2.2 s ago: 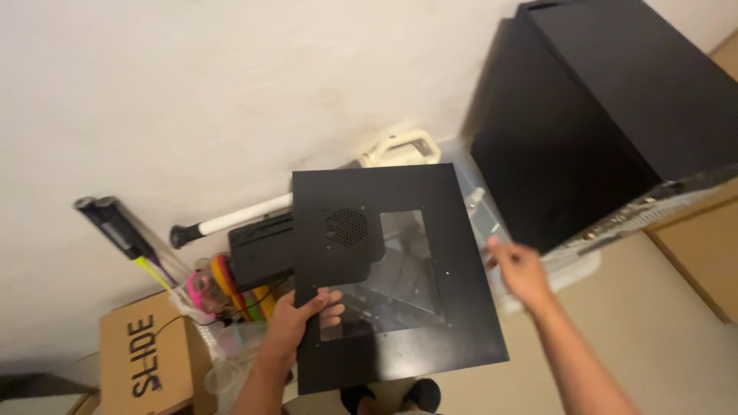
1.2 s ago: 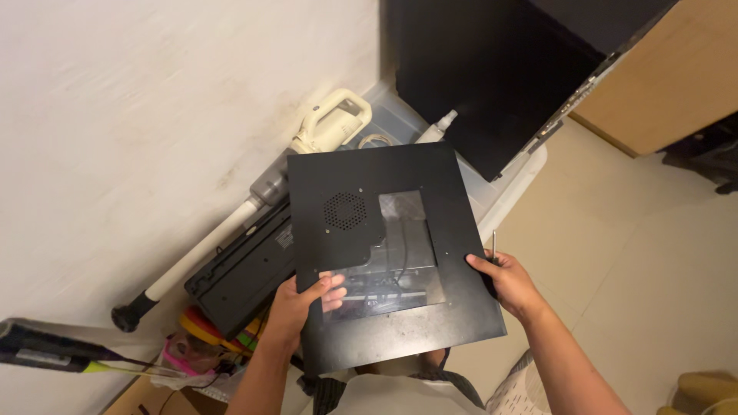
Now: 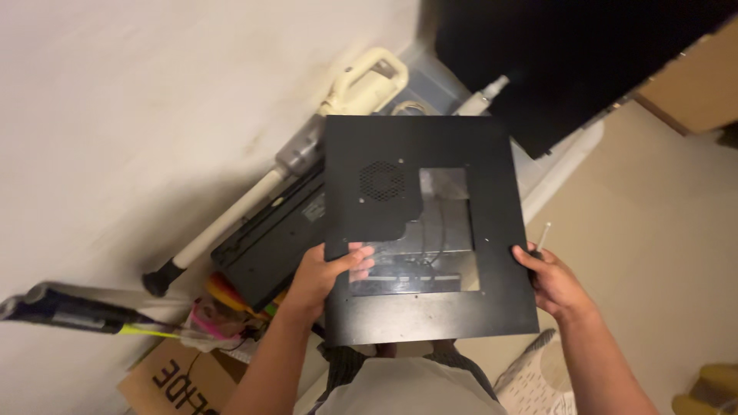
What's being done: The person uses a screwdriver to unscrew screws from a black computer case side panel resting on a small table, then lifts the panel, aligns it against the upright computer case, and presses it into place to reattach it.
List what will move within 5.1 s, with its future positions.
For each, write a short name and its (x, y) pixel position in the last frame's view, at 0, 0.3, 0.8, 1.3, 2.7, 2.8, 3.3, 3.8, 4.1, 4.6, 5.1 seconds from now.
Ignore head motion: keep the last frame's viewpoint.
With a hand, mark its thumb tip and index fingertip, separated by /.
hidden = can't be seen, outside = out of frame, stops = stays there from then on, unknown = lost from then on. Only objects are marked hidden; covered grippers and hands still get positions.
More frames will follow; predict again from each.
black computer side panel with window: (423, 219) (440, 211) (447, 212) (449, 212) (450, 214) (450, 214) (449, 213) (437, 217) (414, 224) (401, 219) (423, 207)
small black-handled screwdriver: (537, 248) (549, 239) (558, 240) (565, 241) (569, 244) (570, 244) (570, 241) (562, 221) (557, 210) (509, 184) (560, 178)
left hand: (359, 252)/(361, 245) (369, 245)/(372, 239) (374, 253)/(376, 243) (368, 264)/(374, 246) (371, 264)/(384, 251) (371, 263)/(384, 251) (372, 265)/(386, 254) (366, 267)/(376, 257) (343, 270)/(353, 260) (328, 268)/(337, 257) (353, 261)/(360, 249)
right hand: (517, 248)/(507, 246) (530, 240)/(523, 242) (536, 240)/(529, 245) (543, 242)/(543, 247) (549, 243)/(554, 250) (550, 244)/(556, 250) (550, 242)/(550, 246) (547, 244)/(538, 249) (539, 207)/(538, 205) (498, 185)/(496, 179) (533, 181)/(535, 180)

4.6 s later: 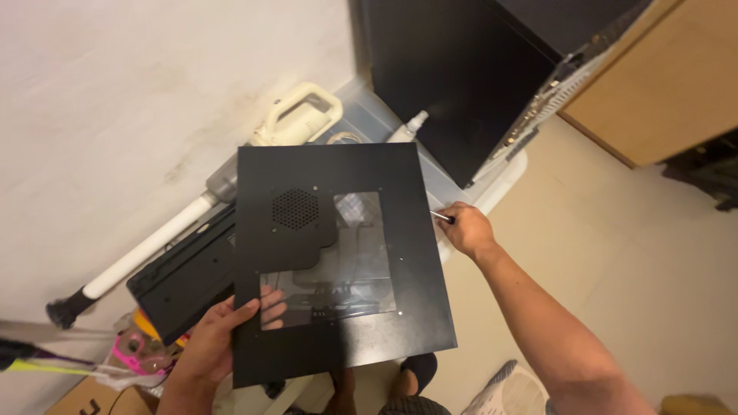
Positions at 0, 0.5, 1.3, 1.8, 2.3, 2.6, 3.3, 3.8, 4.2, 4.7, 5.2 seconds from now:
black computer side panel with window: (337, 251) (352, 240) (366, 234) (364, 235) (365, 233) (366, 233) (366, 234) (364, 234) (354, 234) stops
small black-handled screwdriver: (447, 218) (487, 213) (319, 315) (314, 323) (309, 325) (338, 320) (318, 320) (317, 316) hidden hidden hidden
left hand: (254, 302)/(268, 290) (276, 296)/(288, 283) (311, 286)/(324, 275) (312, 288)/(325, 275) (313, 287)/(325, 275) (314, 287)/(325, 275) (315, 282)/(326, 271) (312, 281)/(322, 271) (303, 277)/(309, 270) (303, 276)/(312, 271) (305, 275)/(315, 269)
right hand: (436, 219)/(436, 213) (463, 216)/(466, 215) (303, 329)/(307, 318) (305, 331)/(302, 319) (298, 334)/(303, 319) (339, 336)/(336, 312) (330, 333)/(325, 324) (335, 329)/(325, 318) (301, 315)/(301, 300) (302, 307)/(310, 300) (305, 310)/(313, 312)

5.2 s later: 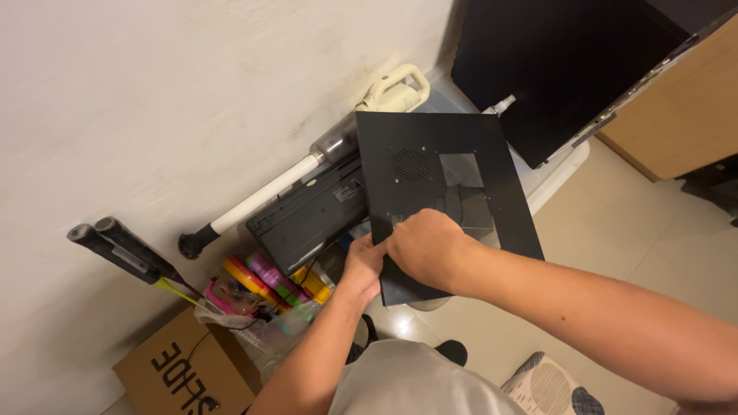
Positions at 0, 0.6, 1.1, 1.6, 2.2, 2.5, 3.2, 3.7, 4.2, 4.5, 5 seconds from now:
black computer side panel with window: (444, 199) (445, 199) (445, 198) (444, 198) (442, 197) (442, 196) (408, 215) (388, 224) (398, 219) (405, 217) (409, 220)
small black-handled screwdriver: hidden hidden hidden hidden hidden (456, 219) (532, 214) (482, 209) (481, 215) (497, 200) (526, 173)
left hand: (396, 234)/(402, 230) (396, 235)/(402, 231) (398, 233)/(403, 231) (399, 234)/(402, 229) (398, 235)/(404, 230) (391, 238)/(398, 229) (350, 260)/(356, 253) (329, 266)/(336, 261) (340, 262)/(343, 257) (347, 263)/(351, 258) (349, 269)/(355, 265)
right hand: (412, 256)/(418, 259) (402, 249)/(410, 255) (415, 254)/(412, 253) (420, 255)/(414, 253) (420, 258)/(420, 258) (462, 222)/(474, 225) (516, 207)/(517, 218) (476, 214)/(474, 208) (483, 220)/(477, 211) (489, 215)/(482, 206) (504, 178)/(503, 177)

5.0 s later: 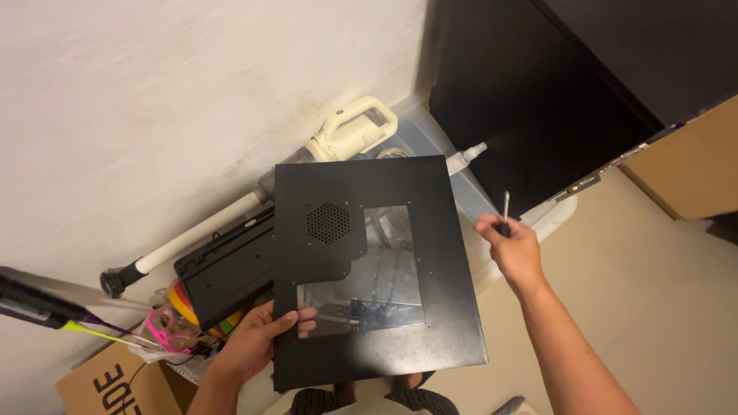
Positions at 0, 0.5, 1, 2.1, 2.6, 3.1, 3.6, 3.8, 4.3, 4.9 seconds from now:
black computer side panel with window: (369, 261) (374, 261) (379, 255) (382, 249) (382, 248) (381, 254) (376, 264) stops
small black-handled screwdriver: (505, 221) (430, 189) (426, 195) (422, 185) (427, 180) (473, 212) (476, 219) (477, 227) (475, 232) (444, 206)
left hand: (292, 313)/(303, 306) (296, 316)/(307, 312) (302, 309)/(315, 301) (309, 301)/(322, 292) (309, 302)/(322, 292) (310, 302)/(320, 307) (350, 213)/(332, 187) (404, 197)/(391, 141) (393, 217)/(388, 161) (395, 217)/(390, 161)
right hand: (479, 224)/(480, 222) (421, 200)/(422, 196) (418, 200)/(416, 194) (421, 193)/(427, 187) (417, 188)/(432, 183) (462, 204)/(472, 212) (466, 214)/(475, 219) (466, 220)/(476, 227) (467, 229)/(476, 225) (456, 210)/(456, 211)

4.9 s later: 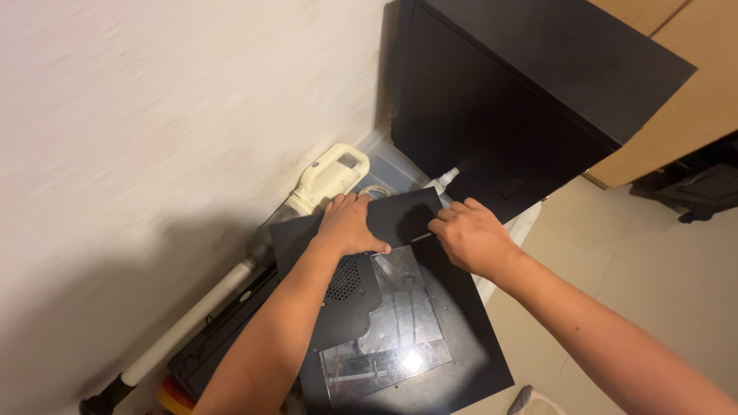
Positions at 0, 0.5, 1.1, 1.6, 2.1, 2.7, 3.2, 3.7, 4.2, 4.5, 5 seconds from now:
right hand: (443, 236)/(443, 236) (446, 237)/(442, 235) (439, 235)/(441, 234) (431, 232)/(427, 228) (436, 229)/(437, 227) (428, 229)/(425, 225) (425, 235)/(428, 230) (424, 239)/(431, 228) (422, 236)/(430, 233) stops

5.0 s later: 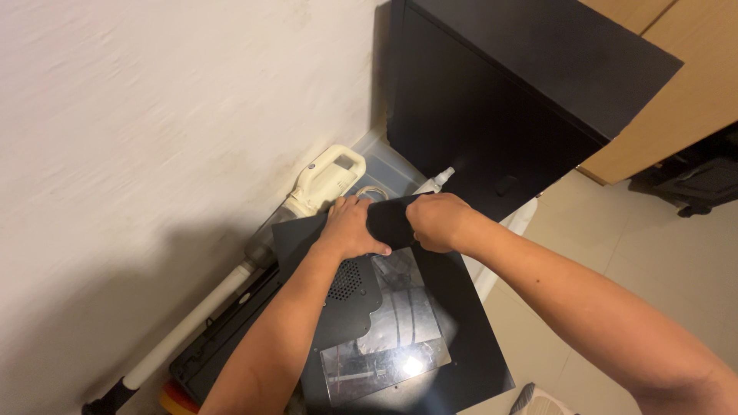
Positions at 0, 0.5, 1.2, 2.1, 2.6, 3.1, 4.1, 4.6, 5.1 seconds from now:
black computer side panel with window: (383, 307) (381, 305) (364, 304) (365, 298) (367, 297) (378, 299) (389, 297) stops
small black-handled screwdriver: hidden (435, 214) (457, 270) (447, 270) (448, 267) (483, 265) (493, 278) (459, 271) (452, 275)
left hand: (388, 254)/(369, 201) (385, 253)/(368, 200) (380, 257)/(352, 208) (414, 308)/(382, 275) (409, 317)/(389, 281) (435, 322)/(411, 282) (454, 328)/(428, 286) stops
right hand: (421, 237)/(429, 234) (443, 218)/(457, 219) (451, 274)/(462, 286) (440, 274)/(440, 266) (447, 268)/(443, 265) (466, 267)/(463, 277) (477, 275)/(477, 281) (448, 287)/(450, 288) (444, 286)/(451, 288)

